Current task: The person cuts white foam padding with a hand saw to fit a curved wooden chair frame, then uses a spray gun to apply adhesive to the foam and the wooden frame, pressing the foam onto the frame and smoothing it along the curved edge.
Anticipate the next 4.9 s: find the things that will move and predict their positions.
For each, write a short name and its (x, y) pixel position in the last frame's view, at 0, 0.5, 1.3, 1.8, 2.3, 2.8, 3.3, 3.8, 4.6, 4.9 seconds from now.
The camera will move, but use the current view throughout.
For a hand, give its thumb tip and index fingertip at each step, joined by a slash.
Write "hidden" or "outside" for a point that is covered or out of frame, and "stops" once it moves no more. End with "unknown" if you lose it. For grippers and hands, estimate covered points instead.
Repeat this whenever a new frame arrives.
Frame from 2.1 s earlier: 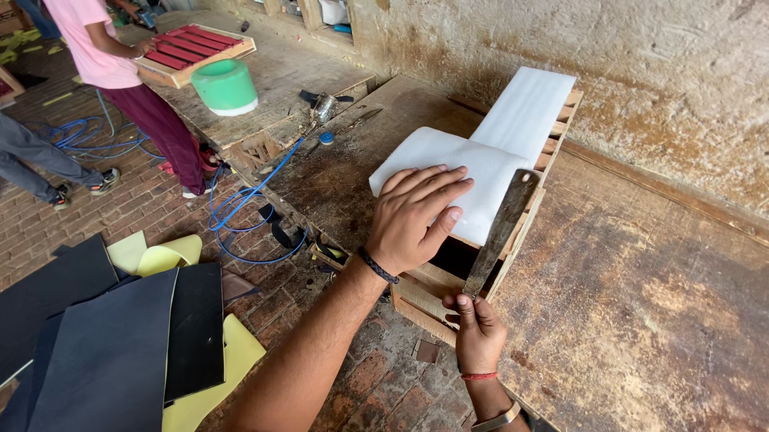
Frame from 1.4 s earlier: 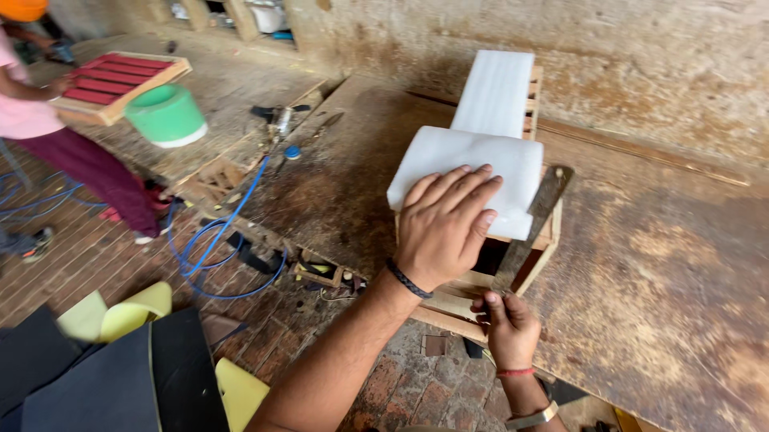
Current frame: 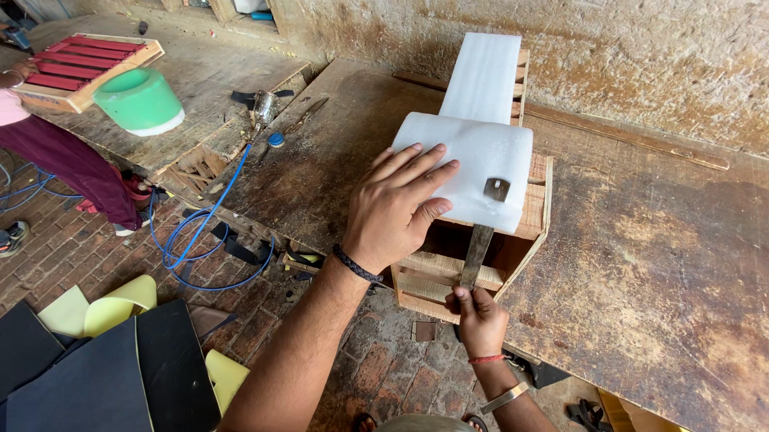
long metal saw blade: (482, 238) (484, 214) (481, 191) (466, 225) (483, 260) (608, 223) (512, 156) (471, 170) (449, 138) (433, 147)
small white foam strip: hidden (470, 198) (472, 210) (471, 225) (453, 233) (462, 231) (471, 218) (462, 205) (446, 198) (436, 197)
left hand: (453, 200)/(454, 164) (487, 234)/(478, 198) (477, 246)/(487, 226) (471, 258)/(480, 243) (450, 265)/(454, 252) (457, 255)/(463, 248) (477, 252)/(482, 244) (489, 254)/(490, 242) (502, 260)/(498, 245) (504, 264)/(499, 249)
right hand: (454, 284)/(451, 289) (450, 289)/(450, 300) (453, 280)/(454, 286) (450, 283)/(453, 294) (501, 326)/(500, 321) (655, 184)/(642, 178) (569, 95)/(560, 100) (484, 124)/(469, 126) (471, 76)/(447, 86) (442, 88)/(431, 98)

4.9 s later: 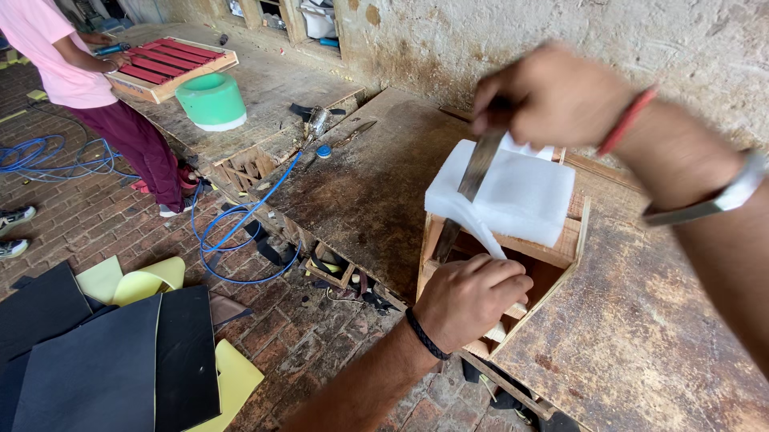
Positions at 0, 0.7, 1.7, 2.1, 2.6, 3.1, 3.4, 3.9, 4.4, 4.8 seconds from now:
long metal saw blade: (476, 174) (451, 169) (655, 149) (675, 188) (624, 191) (610, 189) (595, 189) (590, 202) (549, 93) (464, 110)
small white foam strip: (471, 221) (462, 226) (420, 306) (420, 306) hidden hidden hidden hidden hidden hidden
left hand: (527, 296)/(525, 281) (520, 306)/(516, 291) (426, 199)/(420, 187) (576, 174)/(556, 164) (550, 179)/(532, 164) (544, 148)/(508, 160) (520, 164)/(496, 171) (508, 175)/(494, 181) (504, 182)/(494, 193) (494, 191)/(483, 200)
right hand: (493, 123)/(481, 131) (464, 127)/(457, 132) (648, 247)/(648, 225) (591, 274)/(594, 265) (558, 265)/(557, 263) (547, 264)/(546, 260) (540, 269)/(540, 264) (544, 273)/(547, 270) (541, 132)/(535, 130) (491, 158)/(489, 165)

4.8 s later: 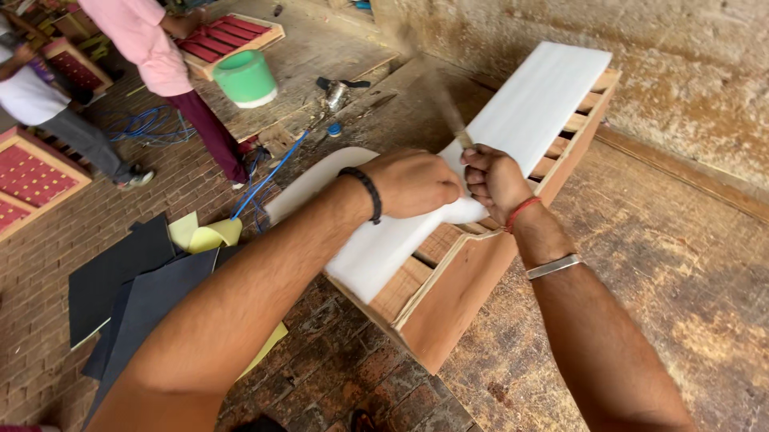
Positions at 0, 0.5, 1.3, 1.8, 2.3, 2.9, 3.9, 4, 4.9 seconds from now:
long metal saw blade: (437, 94) (457, 85) (503, 60) (490, 112) (474, 108) (450, 98) (567, 221) (569, 220) (529, 345)
left hand: (445, 197)/(439, 204) (457, 149)/(470, 136) (423, 145)/(472, 168) (452, 175)/(489, 196) (434, 172)/(474, 201) (352, 195)/(409, 218) (370, 177)/(412, 175) (369, 174)/(410, 175) (389, 230)/(427, 162)
right hand: (470, 151)/(467, 160) (492, 117)/(483, 149) (506, 128)/(509, 144) (484, 194)/(477, 198) (470, 185)/(463, 191) (446, 154)/(440, 169) (460, 349)/(451, 340) (475, 348)/(464, 347) (529, 364)/(553, 359)

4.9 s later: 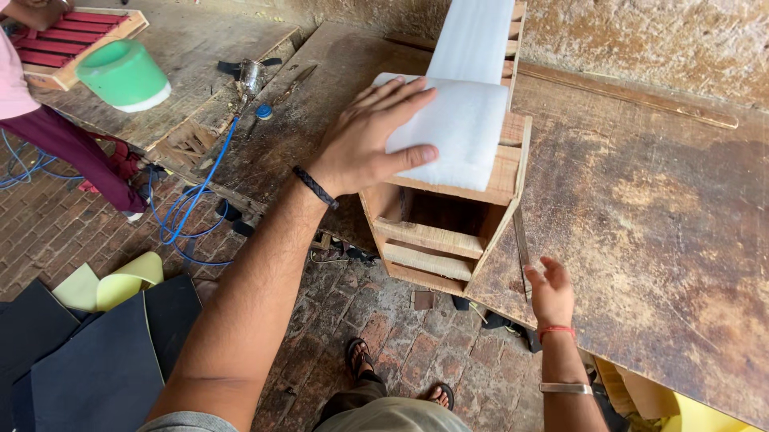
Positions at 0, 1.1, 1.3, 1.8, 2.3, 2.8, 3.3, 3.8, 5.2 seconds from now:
metal spray gun with blue hose: (250, 82) (250, 82) (250, 82) (250, 82) (250, 82) (250, 82) (299, 138) (280, 126) (450, 139)
left hand: (431, 154)/(430, 91) (227, 215)/(265, 205) (238, 192)/(253, 213) (215, 130)/(242, 127) (243, 98)/(258, 121) (239, 86)/(267, 83) (302, 161)/(290, 166) (260, 162)/(265, 156) (292, 226)/(301, 225)
right hand: (528, 260)/(542, 250) (250, 231)/(244, 209) (239, 241)/(241, 214) (238, 162)/(240, 140) (266, 145)/(264, 150) (243, 87)/(253, 87) (285, 126)/(283, 129) (276, 139)/(277, 143) (362, 186)/(388, 162)

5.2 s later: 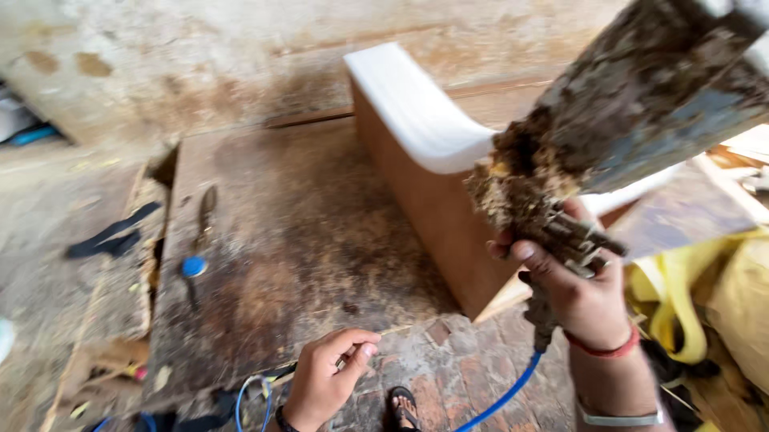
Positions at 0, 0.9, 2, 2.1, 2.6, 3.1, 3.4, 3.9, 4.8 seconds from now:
white foam padding sheet: (445, 132) (515, 137) (532, 141) (534, 139) (541, 141) (550, 135) stops
metal spray gun with blue hose: (577, 162) outside (758, 159) (764, 159) (753, 179) outside outside (734, 203) (708, 205)
left hand: (372, 351)/(376, 342) (548, 158)/(533, 135) (559, 135)/(554, 132) (560, 136)/(555, 132) (560, 135)/(552, 133) (575, 128)/(549, 97) (551, 223)/(563, 139) (592, 161)/(575, 99) (602, 114)/(568, 36)
right hand: (520, 248)/(525, 212) outside/(743, 180) (687, 241)/(690, 208) (693, 240)/(700, 206) (703, 256)/(701, 229) (728, 257)/(727, 221) (719, 267)/(714, 238) (690, 261)/(682, 229) (671, 265)/(663, 243)

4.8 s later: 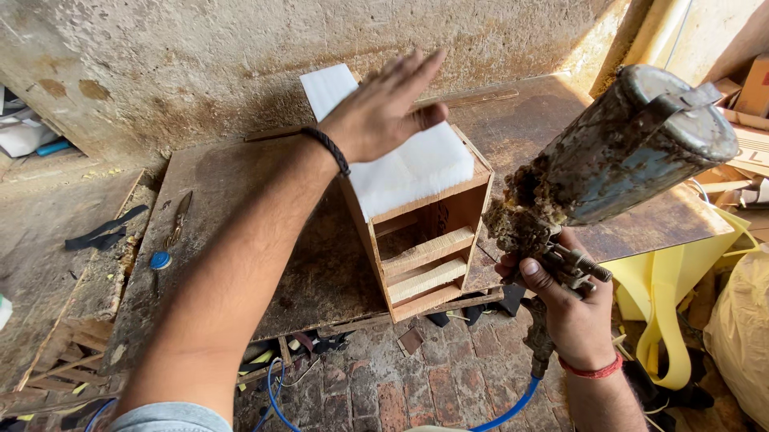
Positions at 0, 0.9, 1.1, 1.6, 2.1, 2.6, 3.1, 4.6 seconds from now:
metal spray gun with blue hose: (571, 204) (614, 229) (602, 231) (483, 255) (304, 280) (153, 265) (147, 232) (103, 251)
left hand: (440, 118)/(435, 52) (456, 181)/(440, 99) (450, 160)/(424, 80) (217, 417)/(278, 332) outside/(170, 377) outside/(115, 423) outside/(78, 407) (17, 380)/(102, 338)
right hand: (525, 259)/(525, 239) (555, 272)/(553, 253) (550, 280)/(546, 262) (468, 315)/(459, 296) (331, 327)/(330, 306) (206, 299)/(211, 270) (169, 271)/(182, 243) (179, 257)/(162, 290)

